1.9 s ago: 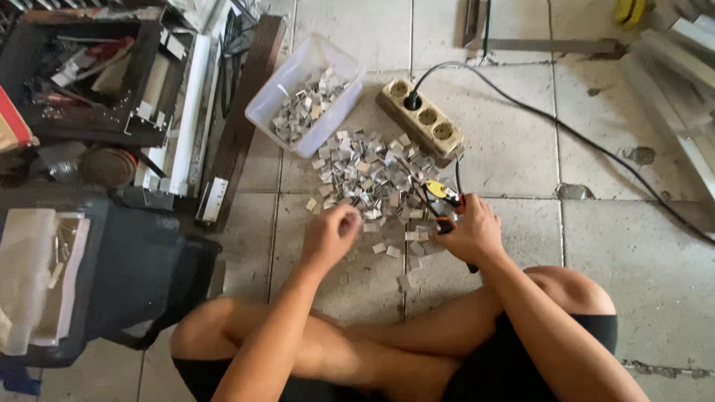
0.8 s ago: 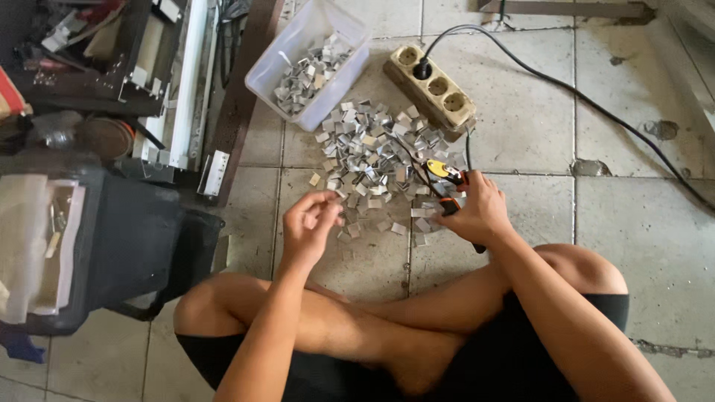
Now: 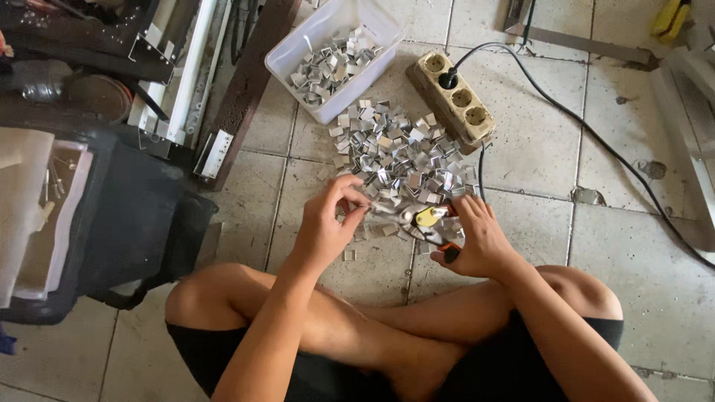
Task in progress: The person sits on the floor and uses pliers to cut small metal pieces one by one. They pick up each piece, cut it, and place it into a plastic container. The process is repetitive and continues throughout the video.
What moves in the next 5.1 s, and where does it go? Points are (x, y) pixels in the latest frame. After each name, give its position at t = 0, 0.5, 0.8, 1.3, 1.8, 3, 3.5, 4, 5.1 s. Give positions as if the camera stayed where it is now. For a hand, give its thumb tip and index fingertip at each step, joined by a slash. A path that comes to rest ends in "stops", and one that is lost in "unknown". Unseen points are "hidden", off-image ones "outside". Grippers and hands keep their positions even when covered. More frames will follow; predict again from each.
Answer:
yellow and orange metal snips: (429, 221) (428, 225) (431, 221) (428, 225) (449, 194) (451, 191) (444, 199) (447, 200) (437, 226)
small metal piece: hidden hidden hidden hidden hidden (406, 228) (386, 209) (383, 221) (378, 213)
left hand: (363, 207)/(360, 183) (365, 213)/(358, 192) (368, 213)/(353, 189) (367, 218)/(359, 192) (363, 107)/(366, 109) (403, 236)/(408, 236) (387, 212)/(391, 211) (391, 220)/(388, 218) (374, 214)/(379, 215)
right hand: (431, 259)/(450, 217) (440, 246)/(456, 226) (454, 234)/(460, 229) (444, 250)/(454, 222) (461, 225)/(475, 203) (458, 228)/(477, 200) (453, 234)/(472, 204) (454, 237)/(472, 204) (457, 255)/(466, 217)

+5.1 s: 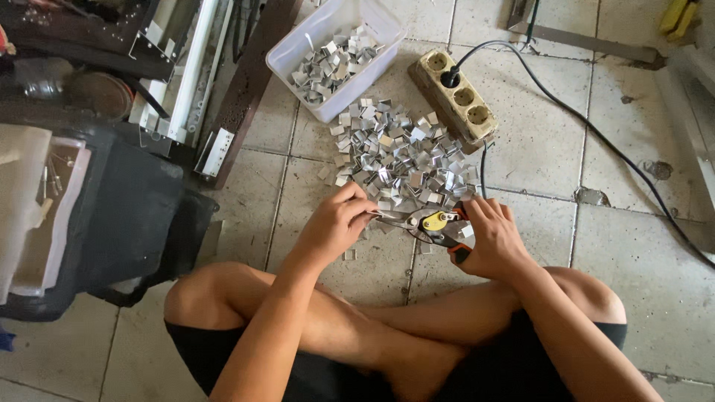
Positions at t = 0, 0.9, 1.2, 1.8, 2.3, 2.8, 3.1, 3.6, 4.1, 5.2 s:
yellow and orange metal snips: (436, 226) (429, 228) (453, 192) (466, 178) (473, 178) (434, 223) (427, 222) stops
small metal piece: hidden hidden hidden hidden (426, 245) (370, 201) (369, 202) (373, 203) stops
left hand: (371, 213)/(376, 214) (371, 224)/(375, 223) (366, 167)/(368, 175) (409, 249)/(411, 244) (430, 253)/(424, 243) (368, 205)/(363, 194) (369, 207)/(365, 198) (368, 208)/(368, 199) stops
right hand: (456, 255)/(464, 217) (451, 249)/(462, 224) (459, 216)/(476, 203) (463, 214)/(488, 196) (467, 216)/(494, 195) (443, 259)/(462, 221) (439, 251)/(457, 219) (443, 249)/(460, 226) (444, 248)/(460, 231) (444, 250)/(459, 231)

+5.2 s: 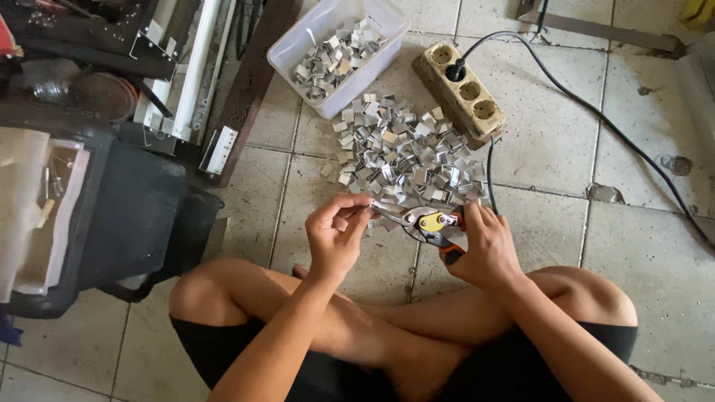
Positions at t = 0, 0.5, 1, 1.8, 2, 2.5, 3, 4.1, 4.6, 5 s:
yellow and orange metal snips: (431, 224) (430, 228) (432, 213) (434, 211) (429, 213) (439, 209) (436, 216) (492, 180) (482, 173) (484, 172)
small metal piece: (373, 204) (374, 206) (375, 198) (375, 198) (373, 198) (371, 199) (368, 207) (386, 225) hidden hidden
left hand: (368, 208)/(367, 201) (369, 210)/(368, 205) (371, 204)/(368, 195) (374, 203)/(371, 191) (370, 204)/(368, 195) (369, 205)/(371, 193) (364, 207)/(359, 176) (387, 226)/(388, 239) (198, 284)/(200, 270) outside/(241, 401)
right hand: (447, 249)/(463, 230) (444, 249)/(460, 236) (450, 234)/(456, 208) (436, 232)/(459, 198) (436, 236)/(457, 205) (453, 232)/(470, 209) (454, 236)/(468, 207) (469, 207)/(499, 199) (463, 209)/(487, 198) (460, 209)/(487, 205)

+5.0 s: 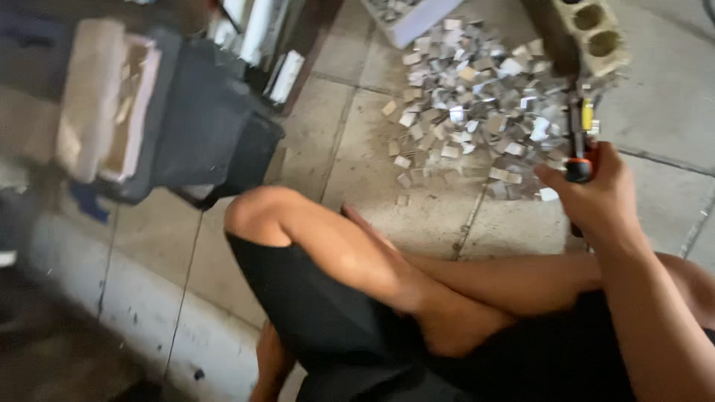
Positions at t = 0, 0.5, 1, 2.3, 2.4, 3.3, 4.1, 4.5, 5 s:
yellow and orange metal snips: (582, 125) (560, 132) (560, 130) (488, 195) (488, 197) (527, 147) (527, 143) (523, 162) (497, 191)
small metal piece: (389, 108) (389, 108) (389, 108) (389, 108) (389, 108) hidden (382, 108) (449, 145) (424, 165)
left hand: (290, 334)/(286, 315) (266, 207)/(262, 193) (400, 176)/(394, 180) (422, 182)/(418, 174) (420, 181)/(416, 173) (408, 55)/(414, 50) (390, 116)/(388, 102) (442, 149)/(455, 136) (420, 162)/(419, 140)
right hand: (539, 167)/(575, 168) (533, 172)/(564, 171) (532, 174)/(568, 160) (483, 222)/(507, 178) (483, 225)/(509, 175) (508, 192)/(547, 163) (509, 189)/(550, 155) (499, 207)/(535, 161) (494, 213)/(523, 181)

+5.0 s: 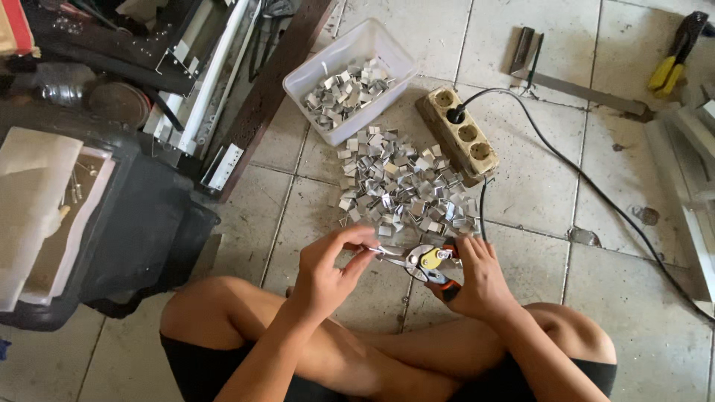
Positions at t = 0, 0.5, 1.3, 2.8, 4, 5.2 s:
yellow and orange metal snips: (430, 262) (421, 266) (424, 266) (440, 230) (441, 236) (422, 263)
left hand: (375, 248)/(374, 230) (377, 254)/(375, 235) (380, 254)/(375, 234) (360, 254)/(369, 240) (305, 271)/(304, 264) (370, 243)/(370, 242)
right hand: (431, 282)/(449, 253) (419, 293)/(442, 260) (427, 286)/(446, 256) (460, 260)/(472, 245) (455, 271)/(474, 247) (426, 295)/(445, 256)

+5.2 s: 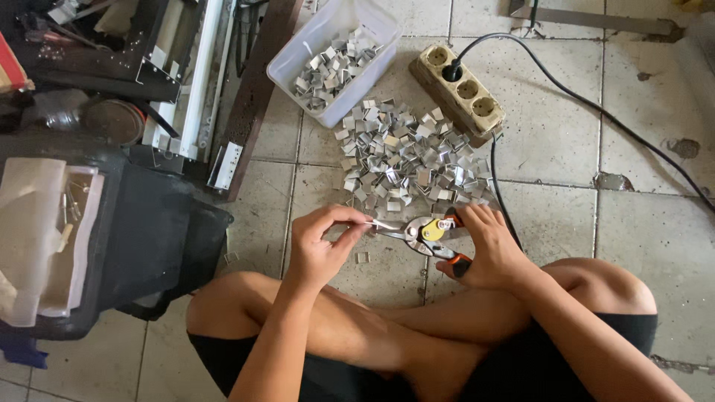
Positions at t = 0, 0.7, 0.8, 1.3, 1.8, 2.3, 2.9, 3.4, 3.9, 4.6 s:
yellow and orange metal snips: (431, 234) (445, 230) (436, 237) (449, 214) (446, 223) (454, 211) (463, 179) (457, 183) (449, 189) (445, 197)
left hand: (366, 221)/(365, 221) (366, 228)/(363, 227) (372, 231)/(370, 230) (373, 221)/(368, 225) (374, 224)/(374, 238) (375, 220)/(378, 225) (340, 95)/(336, 84) (345, 213)/(341, 206) (344, 213)/(348, 208) (352, 202)/(360, 197)
right hand: (439, 266)/(455, 224) (445, 257)/(466, 222) (439, 263)/(454, 226) (468, 226)/(473, 205) (449, 236)/(464, 191) (477, 208)/(488, 190) (467, 211)/(491, 171) (468, 218)/(486, 175) (465, 222)/(479, 178) (460, 227)/(471, 184)

